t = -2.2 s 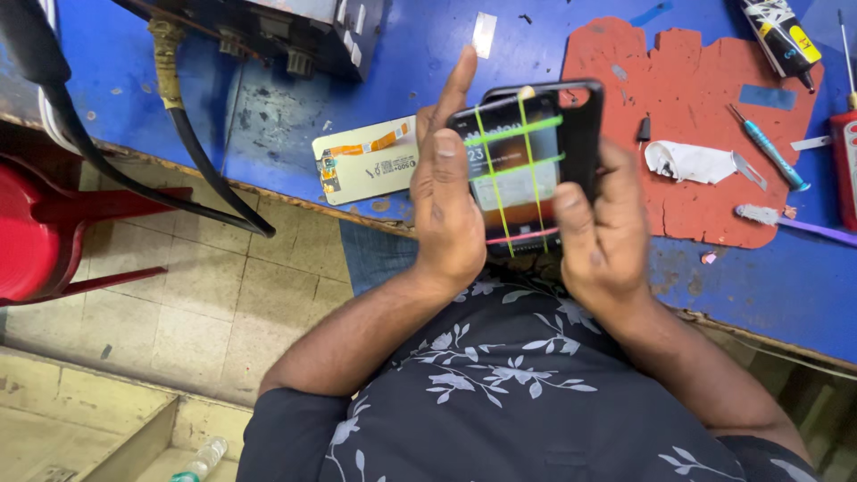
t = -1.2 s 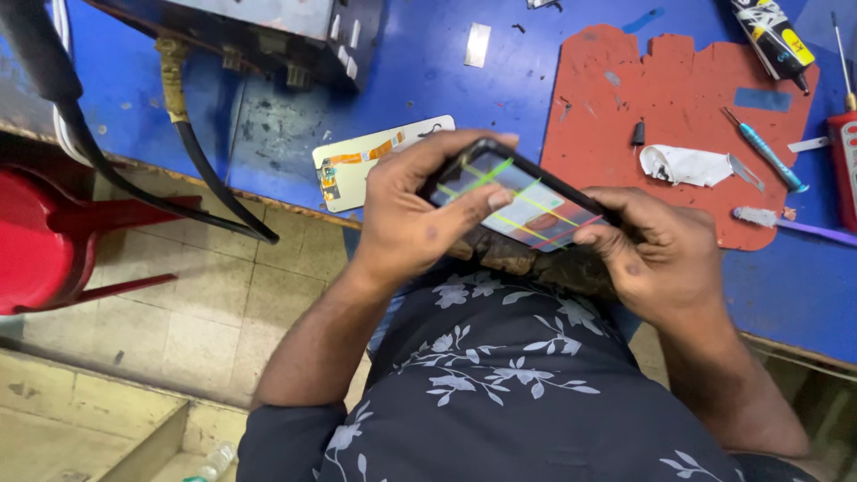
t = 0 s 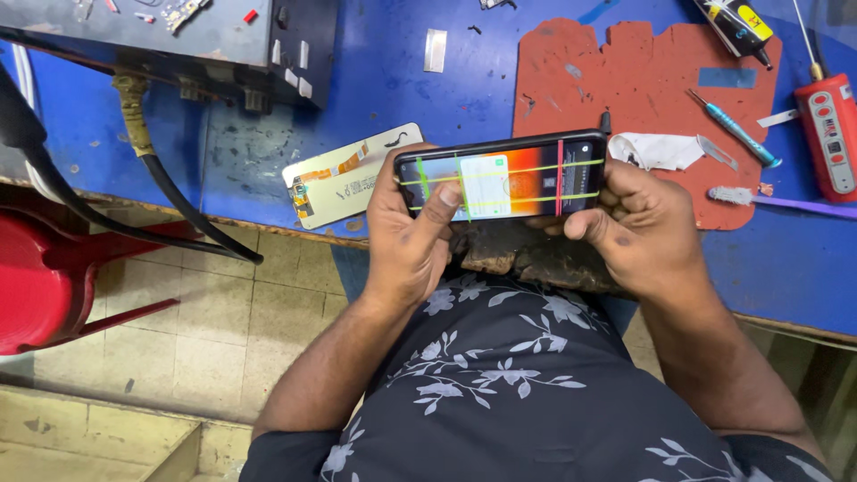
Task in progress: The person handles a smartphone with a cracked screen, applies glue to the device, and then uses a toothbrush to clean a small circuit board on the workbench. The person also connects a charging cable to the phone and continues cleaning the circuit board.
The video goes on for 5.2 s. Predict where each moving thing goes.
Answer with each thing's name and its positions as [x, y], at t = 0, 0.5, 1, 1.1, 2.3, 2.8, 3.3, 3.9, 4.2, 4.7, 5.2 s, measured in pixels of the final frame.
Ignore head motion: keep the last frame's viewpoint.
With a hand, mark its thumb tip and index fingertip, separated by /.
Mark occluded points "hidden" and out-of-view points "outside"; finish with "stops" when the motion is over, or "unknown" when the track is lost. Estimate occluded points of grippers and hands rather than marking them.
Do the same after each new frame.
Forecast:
smartphone wrapped in rubber bands: [501, 179] [526, 199] [510, 215] [512, 215] [502, 210] [513, 214] [702, 140] outside outside outside outside
left hand: [449, 192]/[437, 163] [490, 217]/[478, 185] [499, 221]/[492, 172] [485, 211]/[494, 167] [397, 165]/[494, 127] [430, 73]/[541, 108] outside/[680, 13] outside outside outside outside
right hand: [573, 216]/[564, 176] [561, 197]/[614, 132] [516, 227]/[539, 175] [515, 230]/[541, 175] [495, 245]/[554, 156] [530, 273]/[517, 182] [651, 226]/[633, 103] [824, 8]/outside [680, 72]/outside [704, 60]/outside [765, 20]/[690, 7]

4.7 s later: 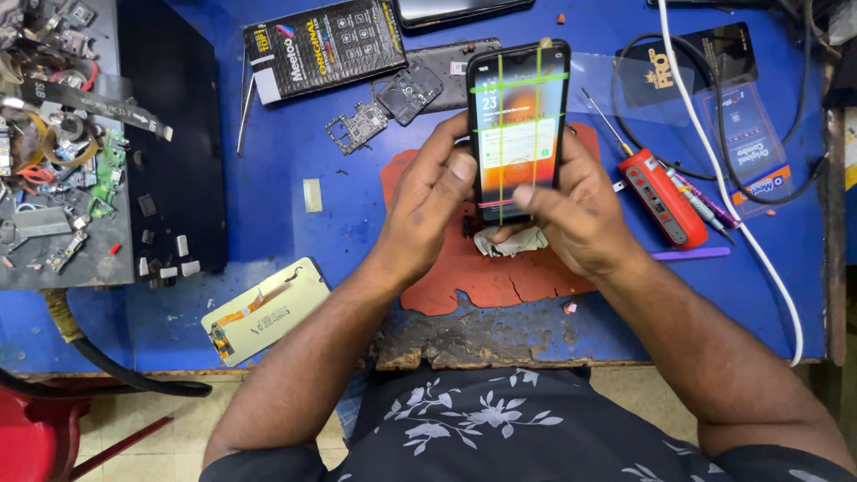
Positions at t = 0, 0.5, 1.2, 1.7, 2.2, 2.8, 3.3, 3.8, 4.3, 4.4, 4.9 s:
smartphone wrapped in rubber bands: [517, 133] [516, 141] [523, 140] [528, 142] [533, 143] [611, 123] [562, 203] [481, 267] stops
black and yellow glue tube: [495, 192] [495, 192] [495, 192] [495, 192] [495, 192] [495, 192] [495, 192] [495, 192] [493, 172] [474, 178] [520, 165]
small black glue cap: [467, 226] [467, 226] [467, 226] [467, 226] [467, 226] [467, 226] [448, 220] [427, 213] [402, 205] [371, 201] hidden
left hand: [468, 160]/[488, 118] [467, 163]/[489, 123] [473, 168]/[496, 122] [474, 169]/[495, 124] [476, 176]/[496, 131] [479, 164]/[493, 152] [448, 233]/[458, 210] [427, 218]/[416, 203] [397, 200]/[396, 190] [357, 197]/[358, 190] [393, 209]/[405, 199]
right hand: [528, 187]/[522, 129] [558, 156]/[513, 140] [529, 176]/[527, 148] [545, 173]/[524, 147] [540, 164]/[528, 151] [673, 125]/[615, 99] [593, 187]/[581, 159] [539, 163]/[566, 104] [553, 172]/[563, 120] [523, 188]/[514, 137] [560, 165]/[551, 124]

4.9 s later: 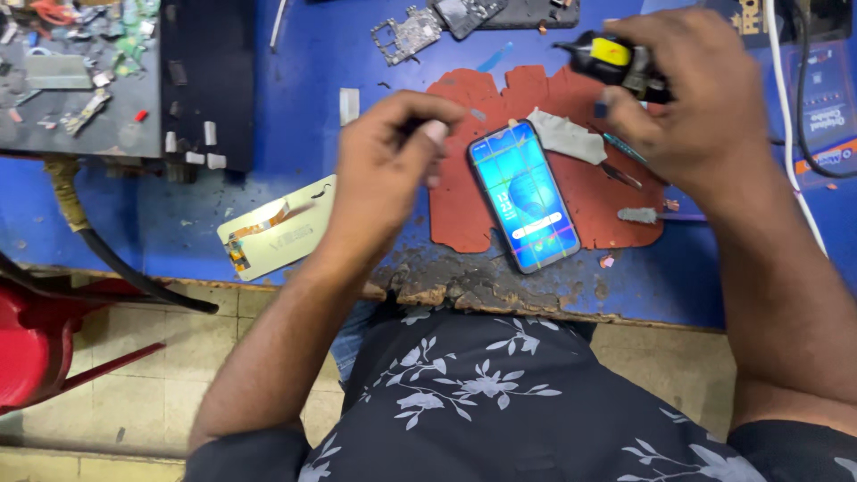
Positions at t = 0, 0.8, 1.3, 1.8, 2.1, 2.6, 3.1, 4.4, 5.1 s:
black and yellow glue tube: [621, 64] [632, 126] [588, 149] [571, 180] [545, 188] [547, 193] [567, 153] [550, 175] [545, 171]
crumpled white tissue: [568, 137] [536, 71] [532, 112] [509, 165] [487, 177] [489, 184] [349, 111] [366, 43] [366, 43]
left hand: [437, 129]/[451, 120] [516, 83]/[529, 79] [520, 139]/[527, 115] [496, 178]/[488, 165] [478, 185]/[469, 181] [469, 189]/[467, 177] [346, 130]/[332, 123] [476, 154]/[477, 140] [476, 150]/[469, 136]
right hand: [623, 101]/[627, 48] [613, 153]/[628, 85] [577, 176]/[578, 108] [566, 211]/[550, 151] [553, 218]/[531, 163] [556, 222]/[533, 166] [560, 178]/[554, 119] [549, 199]/[537, 140] [544, 193]/[539, 135]

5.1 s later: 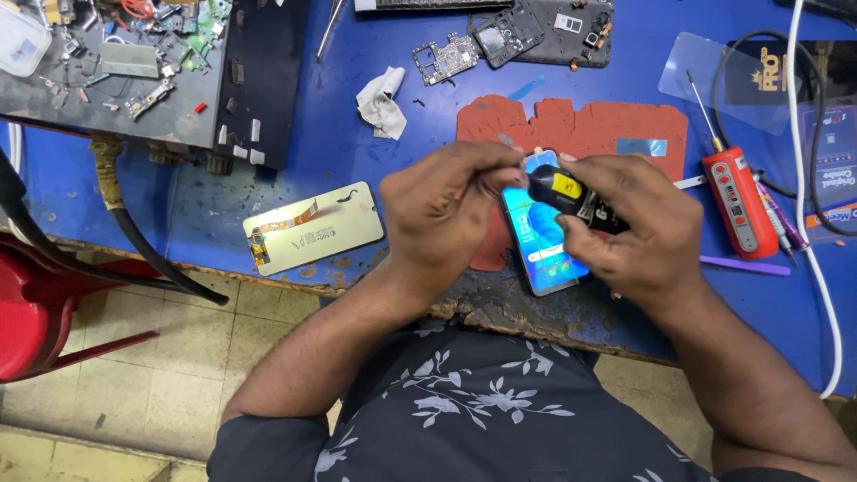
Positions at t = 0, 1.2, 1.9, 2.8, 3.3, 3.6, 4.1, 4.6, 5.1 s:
smartphone wrapped in rubber bands: [542, 225] [542, 225] [601, 171] [459, 2] stops
black and yellow glue tube: [573, 197] [538, 33] hidden hidden hidden hidden outside stops
small circuit board: [445, 59] [445, 59] [487, 60] [566, 191] [574, 194] [561, 196] [566, 186] [570, 188] [546, 194]
purple toothbrush: [737, 264] [737, 264] [737, 264] [737, 264] [728, 253] [629, 185] [613, 186] [614, 187] [619, 194]
left hand: [517, 167]/[512, 153] [450, 139]/[450, 114] [453, 67]/[480, 8] [528, 186]/[564, 165] [547, 177]/[563, 166] [526, 147]/[544, 136] [536, 208]/[561, 173] [531, 209]/[558, 174] [473, 197]/[498, 176]
right hand: [568, 217]/[573, 161] [525, 28]/[534, 17] [586, 208]/[636, 93] unknown

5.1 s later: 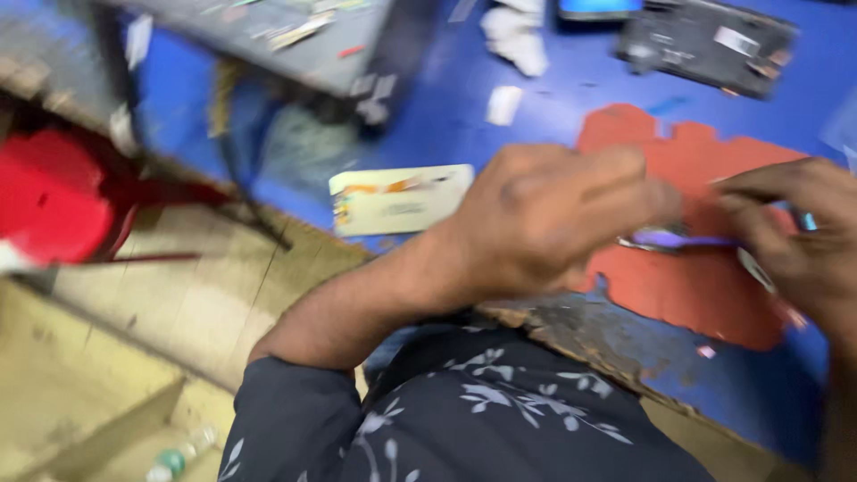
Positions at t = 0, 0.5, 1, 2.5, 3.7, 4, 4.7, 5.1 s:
smartphone wrapped in rubber bands: [596, 7] outside hidden [468, 159] [507, 152] [499, 140] [485, 63] [481, 46]
white charging cable: [137, 134] [137, 134] [246, 190] [200, 232] [220, 222] [237, 220] [285, 235] [304, 233]
left hand: [584, 218]/[628, 206] [209, 173]/[187, 157] [370, 257]/[376, 258] [436, 247]/[423, 229] [436, 240]/[433, 246] [437, 230]/[434, 232] [384, 268]/[369, 246] [392, 319]/[407, 268]
right hand: [733, 204]/[732, 198] outside outside/[658, 2] [514, 183]/[499, 164] [486, 205]/[522, 152] [485, 191]/[509, 140] [506, 74]/[521, 41] [582, 93]/[588, 88]

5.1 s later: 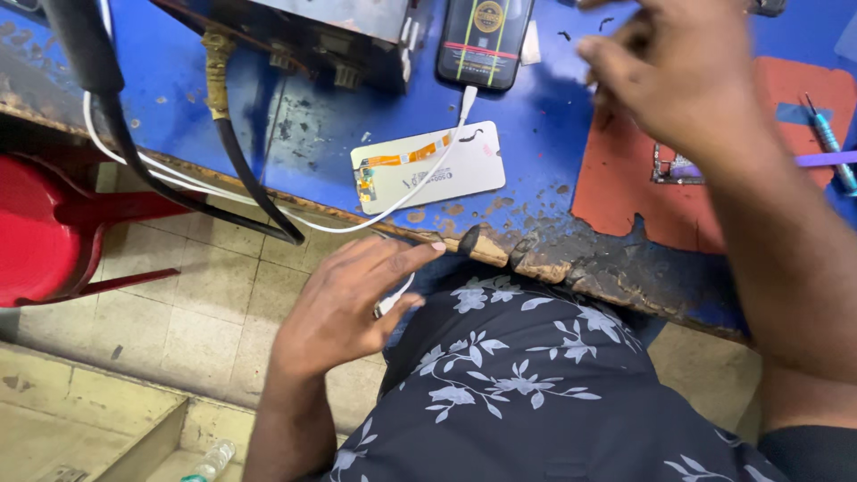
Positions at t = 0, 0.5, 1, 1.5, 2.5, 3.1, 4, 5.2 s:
small circuit board: [676, 165] [676, 165] [671, 166] [671, 161] [694, 153] stops
purple toothbrush: [803, 161] [772, 158] [713, 167] [682, 180] [698, 169] [708, 178] [758, 153] [713, 166]
white charging cable: [315, 225] [328, 211] stops
left hand: [418, 306]/[432, 249] [535, 227]/[551, 209] [634, 193]/[686, 139] [632, 163]/[671, 138] [643, 121]/[661, 110] [681, 106]/[685, 88] [671, 102]/[682, 78] [694, 104]/[691, 84]
right hand: [591, 48]/[596, 43] [751, 160]/[754, 132] [725, 180]/[719, 168] [693, 194]/[683, 171] [716, 190]/[712, 174] [712, 194]/[707, 177] [721, 184]/[717, 164] [702, 194]/[699, 175]

